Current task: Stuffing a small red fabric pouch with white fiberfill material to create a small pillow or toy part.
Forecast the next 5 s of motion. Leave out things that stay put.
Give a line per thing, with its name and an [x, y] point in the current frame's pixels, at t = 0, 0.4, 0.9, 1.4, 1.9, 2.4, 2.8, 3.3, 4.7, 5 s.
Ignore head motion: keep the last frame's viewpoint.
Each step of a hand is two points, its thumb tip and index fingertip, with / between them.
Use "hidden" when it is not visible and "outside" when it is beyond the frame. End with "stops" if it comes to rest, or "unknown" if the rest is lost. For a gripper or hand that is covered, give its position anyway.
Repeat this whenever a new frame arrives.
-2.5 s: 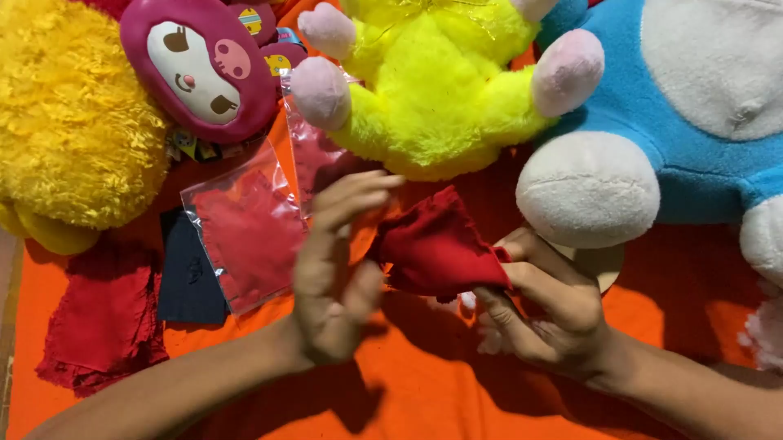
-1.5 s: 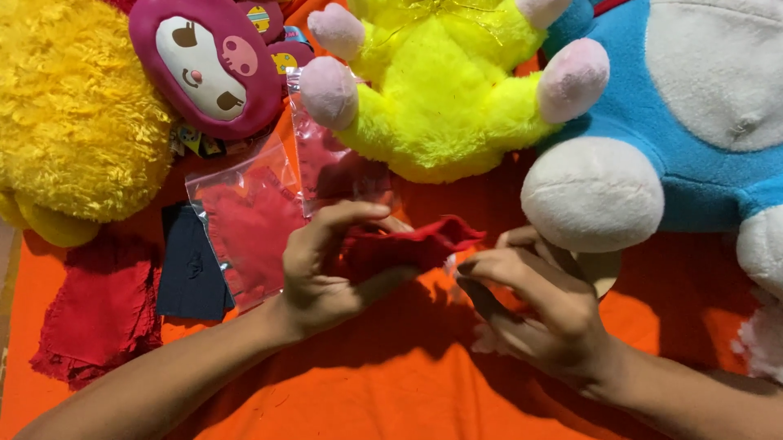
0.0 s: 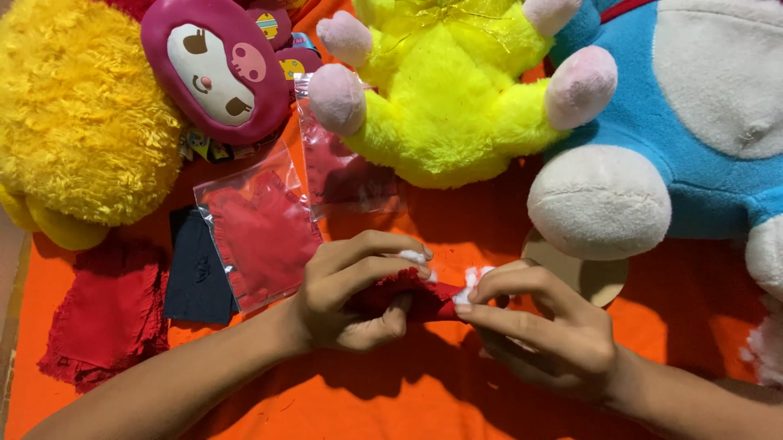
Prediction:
small red fabric pouch: [410, 297] [416, 303] [426, 313] [424, 321] [414, 307] [424, 318] stops
left hand: [404, 295]/[420, 268] [410, 320]/[423, 276] [411, 327]/[422, 282] [410, 318]/[423, 292] [434, 373]/[418, 268] [429, 346]/[438, 287] [429, 336]/[426, 280] [431, 338]/[431, 283] [436, 342]/[428, 281] [431, 341]/[426, 276]
right hand: [479, 329]/[462, 306] [469, 324]/[462, 289] [447, 360]/[450, 326] [464, 333]/[474, 334] [474, 348]/[465, 310] [461, 339]/[472, 335] [471, 349]/[470, 316] [476, 348]/[480, 322] [476, 355]/[480, 315] [469, 347]/[487, 332]

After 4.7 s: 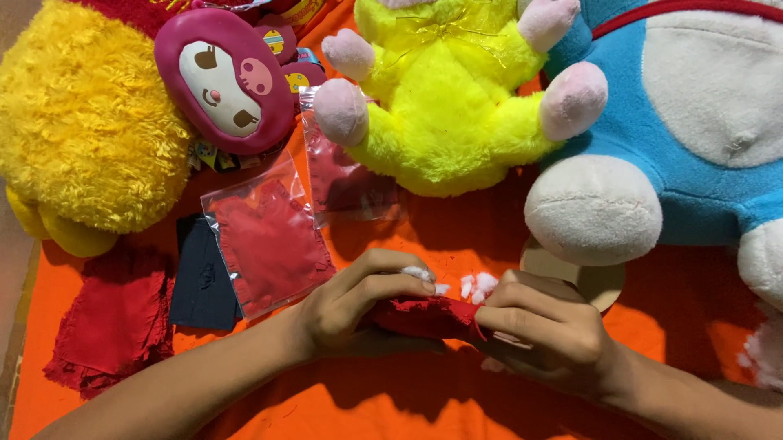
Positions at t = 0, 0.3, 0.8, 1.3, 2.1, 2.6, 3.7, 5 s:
small red fabric pouch: [425, 318] [425, 319] [419, 308] [412, 297] [419, 312] [417, 316] [423, 322] [425, 323]
wad of white fiberfill: [495, 361] [492, 363] [500, 335] [501, 351] [506, 356] [515, 349] hidden hidden
left hand: [436, 343]/[428, 283] [431, 343]/[426, 278] [437, 341]/[474, 333] [428, 324]/[398, 238] [425, 331]/[401, 266] [430, 333]/[400, 274] [428, 339]/[413, 279] [432, 345]/[420, 277]
right hand: [476, 357]/[479, 317] [468, 348]/[486, 334] [477, 347]/[470, 308] [484, 323]/[495, 303] [488, 350]/[504, 314] [481, 343]/[485, 325] [465, 352]/[467, 325] [467, 343]/[485, 345]

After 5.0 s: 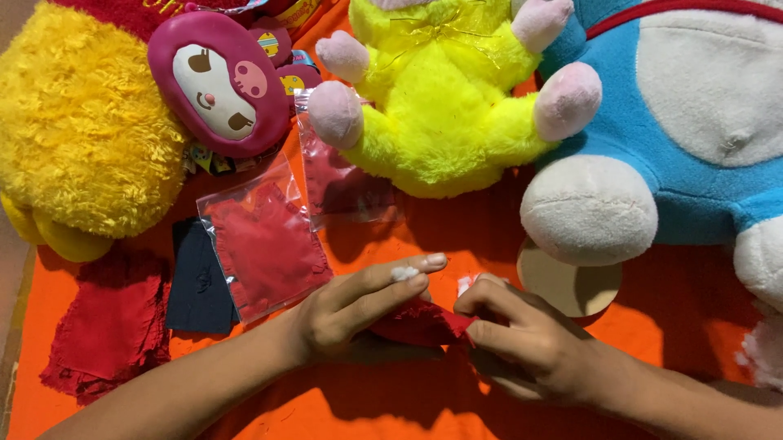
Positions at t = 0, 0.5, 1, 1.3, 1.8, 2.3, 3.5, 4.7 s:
small red fabric pouch: [422, 325] [427, 320] [426, 320] [424, 318] [426, 326] [459, 402] [416, 314] [428, 318]
wad of white fiberfill: hidden hidden hidden hidden [511, 355] [508, 348] [496, 363] hidden
left hand: [430, 347]/[417, 279] [419, 338]/[419, 268] [418, 336]/[420, 269] [420, 334]/[419, 269] [419, 347]/[421, 272] [432, 383]/[472, 391] [426, 335]/[400, 280] [424, 334]/[418, 290]
right hand: [464, 345]/[483, 347] [469, 347]/[477, 337] [466, 343]/[480, 337] [468, 339]/[479, 332] [475, 360]/[479, 338] [472, 371]/[452, 354] [484, 319]/[478, 307] [466, 342]/[481, 334]

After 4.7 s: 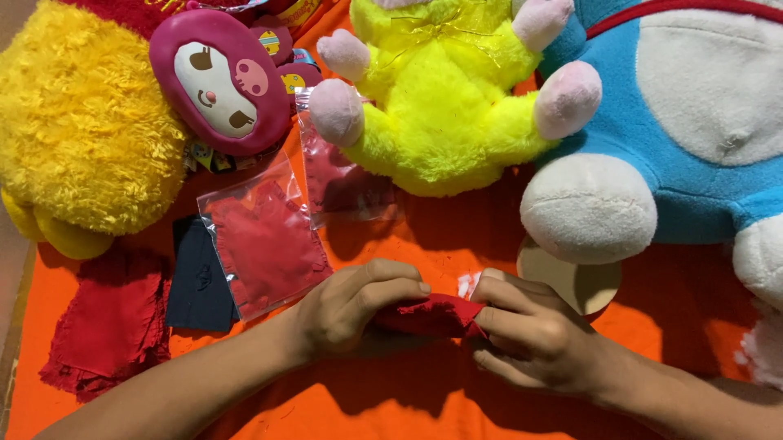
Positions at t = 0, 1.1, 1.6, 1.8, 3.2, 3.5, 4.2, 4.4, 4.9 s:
small red fabric pouch: [428, 317] [416, 294] [385, 263] [389, 262] [409, 297] [408, 300] [402, 307] [404, 311] [408, 318]
left hand: [425, 332]/[419, 288] [417, 312]/[423, 270] [414, 286]/[406, 243] [422, 293]/[382, 218] [408, 316]/[404, 261] [411, 317]/[404, 265] [420, 323]/[405, 272] [417, 337]/[410, 279] [418, 343]/[415, 294]
right hand: [466, 341]/[481, 333] [482, 319]/[480, 299] [484, 310]/[465, 268] [482, 305]/[475, 283] [518, 330]/[483, 291] [488, 322]/[488, 269] [479, 337]/[473, 300] [468, 357]/[459, 307] [449, 347]/[451, 328]

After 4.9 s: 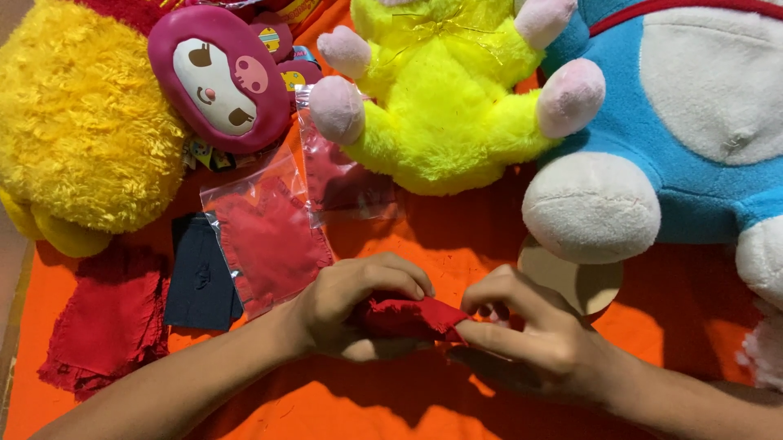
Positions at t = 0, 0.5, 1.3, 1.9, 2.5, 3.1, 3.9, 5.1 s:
small red fabric pouch: [410, 318] [418, 331] [428, 334] [425, 327] [390, 276] [403, 289] [437, 347] [413, 325]
wad of white fiberfill: hidden hidden hidden hidden [497, 338] [494, 357] hidden hidden
left hand: [420, 343]/[418, 294] [410, 349]/[429, 313] [428, 356]/[444, 311] [418, 345]/[435, 303] [405, 297]/[391, 255] [411, 304]/[401, 265] [408, 365]/[450, 316] [422, 344]/[434, 293]
right hand: [451, 347]/[453, 328] [462, 348]/[463, 336] [467, 355]/[475, 350] [464, 348]/[474, 337] [470, 335]/[495, 270] [475, 319]/[466, 300] [494, 338]/[480, 317] [476, 348]/[461, 325]

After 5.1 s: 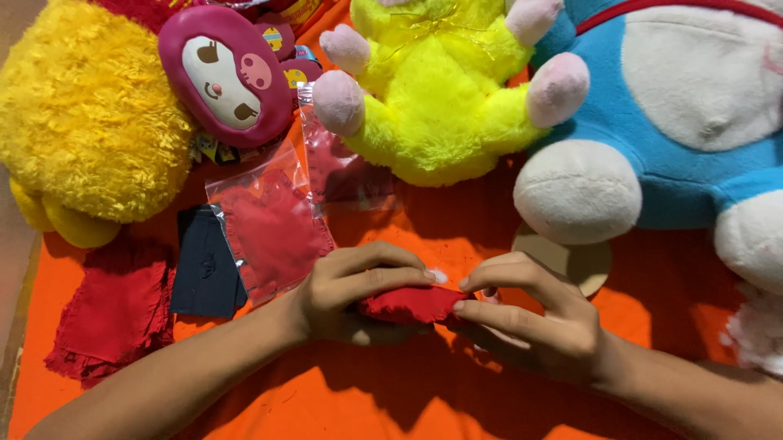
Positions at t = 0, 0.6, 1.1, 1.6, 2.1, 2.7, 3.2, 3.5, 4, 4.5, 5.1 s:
small red fabric pouch: [410, 304] [419, 330] [411, 323] [412, 311] [410, 286] [433, 276] [438, 272] [439, 273] [441, 278] [438, 273] [443, 280]
wad of white fiberfill: hidden hidden hidden [521, 364] [512, 320] [507, 319] [528, 306] [529, 300] [525, 302] [521, 305] hidden
left hand: [419, 323]/[430, 274] [440, 335]/[450, 307] [449, 339]/[445, 294] [453, 329]/[439, 282] [441, 300]/[425, 276] [467, 289]/[439, 262] [475, 284]/[450, 256] [475, 286]/[454, 255] [476, 291]/[456, 258] [470, 283]/[454, 253] [473, 292]/[455, 262]
right hand: [470, 325]/[456, 303] [468, 339]/[470, 343] [453, 335]/[483, 354] [468, 371]/[474, 337] [490, 330]/[506, 314] [495, 282]/[489, 274] [496, 298]/[513, 291] [505, 291]/[507, 267] [508, 304]/[517, 246] [493, 313]/[504, 283] [485, 312]/[496, 310]

